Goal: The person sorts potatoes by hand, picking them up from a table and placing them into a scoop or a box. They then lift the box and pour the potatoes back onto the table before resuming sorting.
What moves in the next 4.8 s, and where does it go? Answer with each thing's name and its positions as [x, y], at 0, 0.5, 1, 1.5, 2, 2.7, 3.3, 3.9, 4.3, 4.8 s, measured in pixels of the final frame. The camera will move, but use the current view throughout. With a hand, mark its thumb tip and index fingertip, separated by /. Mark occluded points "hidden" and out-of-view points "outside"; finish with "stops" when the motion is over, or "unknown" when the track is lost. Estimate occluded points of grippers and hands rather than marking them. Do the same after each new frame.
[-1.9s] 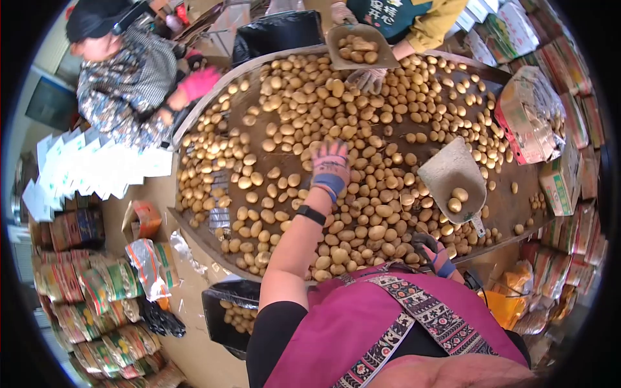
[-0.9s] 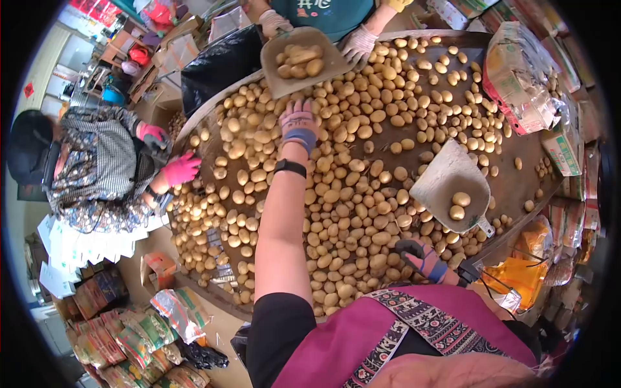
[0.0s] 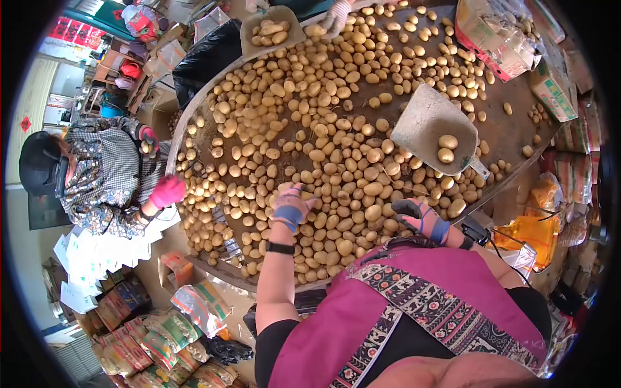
handful of potatoes: hidden [419, 246] [445, 226] [454, 233] [459, 220] [464, 203] [437, 195] [424, 197] stops
left hand: [314, 200]/[300, 183] [378, 202]/[374, 181] [361, 205]/[347, 186] [381, 226]/[379, 202] [378, 227]/[366, 206] [400, 210]/[388, 194] [315, 207]/[296, 192] [304, 235]/[287, 219] [331, 243]/[319, 223] [315, 221]/[296, 202]
right hand: [401, 219]/[395, 206] [410, 253]/[410, 236] [436, 233]/[437, 220] [454, 217]/[443, 218] [475, 201]/[470, 203] [466, 207]/[452, 190] [438, 185]/[421, 178] [422, 178]/[410, 193] [421, 184]/[408, 185] [420, 192]/[409, 192]

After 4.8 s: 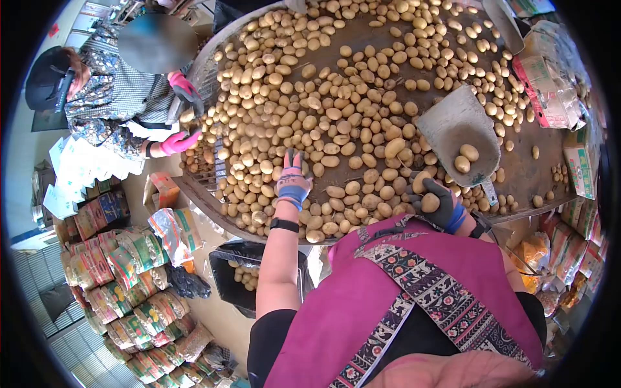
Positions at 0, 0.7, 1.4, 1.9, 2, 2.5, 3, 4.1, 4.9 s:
grey plastic scoop: [460, 136] [460, 136] [460, 136] [460, 136] [460, 136] [461, 126] [497, 126] [471, 127] [546, 148]
handful of potatoes: [426, 193] [440, 193] [411, 231] [305, 253] [227, 276] hidden hidden hidden hidden
oval potato: hidden [362, 203] [405, 239] hidden hidden hidden hidden hidden hidden
pair of potatoes: [466, 158] [466, 158] [466, 158] [466, 158] [466, 158] [463, 146] [486, 149] hidden hidden
left hand: [311, 178]/[299, 154] [344, 187]/[360, 181] [395, 231]/[416, 211] [313, 267]/[289, 240] [244, 281]/[212, 274] [210, 308]/[204, 308] [258, 248]/[238, 244] [338, 220]/[328, 207] [343, 206]/[336, 192]
right hand: [427, 188]/[415, 183] [451, 174]/[424, 173] [442, 218]/[423, 190] [451, 195]/[443, 175] [472, 171]/[471, 152] [489, 162]/[485, 154] [497, 167]/[493, 165] [460, 165]/[472, 155] [533, 175]/[553, 174]

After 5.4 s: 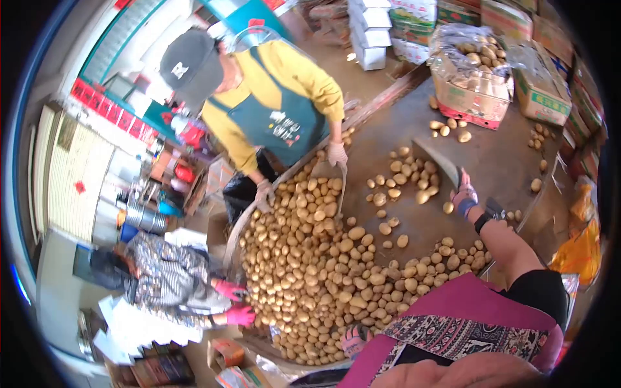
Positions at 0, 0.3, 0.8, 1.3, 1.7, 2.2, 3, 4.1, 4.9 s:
grey plastic scoop: [439, 162] [399, 219] [497, 201] [450, 222] [430, 208] [497, 212] [494, 236] [477, 214] [477, 214]
large oblong potato: hidden hidden hidden hidden hidden hidden [417, 254] [481, 266] [551, 263]
left hand: [357, 318]/[346, 312] [369, 330]/[356, 325] [367, 330]/[357, 326] [376, 307]/[364, 297] [408, 294]/[413, 276] [421, 290]/[419, 269] [409, 250]/[420, 242] [417, 287]/[420, 267] [417, 297]/[423, 280]
right hand: [452, 194]/[463, 167] [430, 230]/[430, 200] [512, 226]/[522, 202] [460, 260]/[476, 236] [455, 229]/[461, 201] [510, 237]/[506, 237] [504, 266]/[502, 259] [491, 267]/[484, 259] [560, 261]/[552, 247]

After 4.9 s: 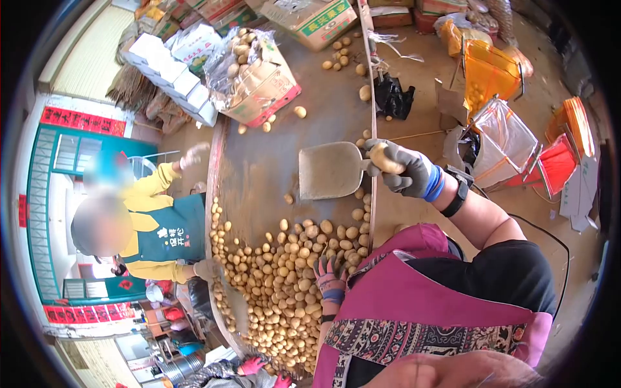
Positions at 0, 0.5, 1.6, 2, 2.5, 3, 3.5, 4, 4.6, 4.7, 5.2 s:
large oblong potato: [386, 159] [392, 147] hidden hidden hidden hidden hidden hidden hidden hidden hidden
handful of potatoes: hidden hidden hidden hidden hidden hidden hidden hidden [326, 252] [330, 246] [352, 293]
left hand: [344, 270]/[333, 256] [345, 273]/[333, 260] [339, 283]/[321, 272] [327, 324]/[309, 320] [309, 349]/[299, 349] [275, 338]/[267, 340] [302, 334]/[288, 333] [327, 342]/[304, 338] [310, 340]/[300, 337] [307, 335]/[300, 331] [313, 286]/[301, 272]
right hand: [396, 145]/[371, 146] [399, 130]/[377, 132] [366, 187]/[353, 193] [328, 282]/[315, 268] [351, 284]/[323, 268] [336, 274]/[312, 252] [343, 275]/[320, 252] [321, 275]/[316, 264] [309, 249]/[306, 245] [315, 243]/[311, 240] [339, 293]/[337, 289]

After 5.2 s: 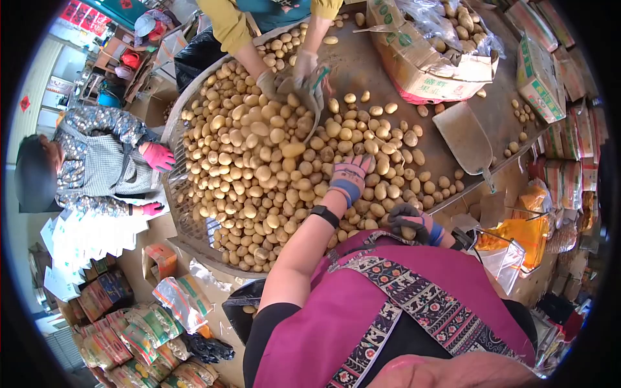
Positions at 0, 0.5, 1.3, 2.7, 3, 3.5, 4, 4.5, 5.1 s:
handful of potatoes: [408, 232] hidden hidden [389, 199] [382, 207] [393, 202] [389, 207] [413, 182] [443, 172]
left hand: [362, 180]/[366, 157] [364, 194]/[364, 169] [226, 205]/[203, 202] [269, 197]/[256, 188] [302, 177]/[291, 165] [334, 200]/[338, 180] [336, 200]/[334, 181] [342, 166]/[330, 149] [354, 128]/[343, 109]
right hand: [400, 220]/[393, 212] [400, 212]/[395, 205] [400, 202]/[395, 201] [391, 189]/[383, 190] [384, 189]/[375, 190] [390, 187]/[379, 192] [390, 210]/[387, 191] [414, 191]/[411, 174] [475, 167]/[465, 160]

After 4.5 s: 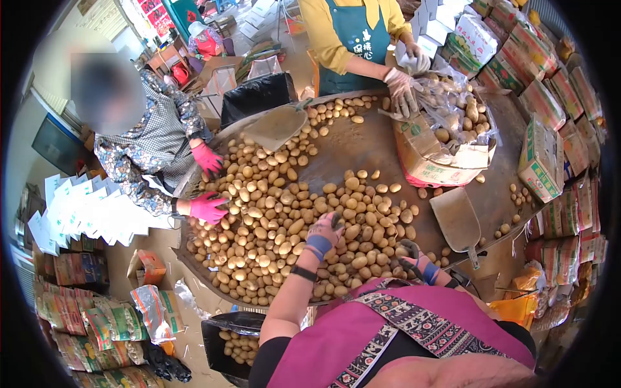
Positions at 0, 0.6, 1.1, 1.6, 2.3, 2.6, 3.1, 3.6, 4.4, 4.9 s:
handful of potatoes: [402, 252] [429, 246] [453, 239] [460, 236] [460, 234] [458, 241] [460, 236] [463, 241] [468, 244] [489, 234]
round rough potato: hidden hidden hidden hidden hidden hidden hidden [428, 216] [477, 241] [466, 238]
left hand: [343, 227]/[337, 212] [360, 199]/[355, 181] [391, 251]/[385, 227] [399, 255]/[403, 236] [422, 241]/[418, 236] [418, 223]/[413, 207] [417, 242]/[419, 225] [421, 205]/[431, 211] [483, 256]/[478, 212] [463, 252]/[458, 223]
right hand: [402, 260]/[402, 246] [459, 243]/[451, 238] [455, 237]/[446, 232] [461, 235]/[454, 231] [464, 226]/[456, 231] [461, 231]/[450, 229] [461, 221]/[449, 228] [467, 230]/[455, 228] [472, 230]/[457, 231] [495, 225]/[473, 223]

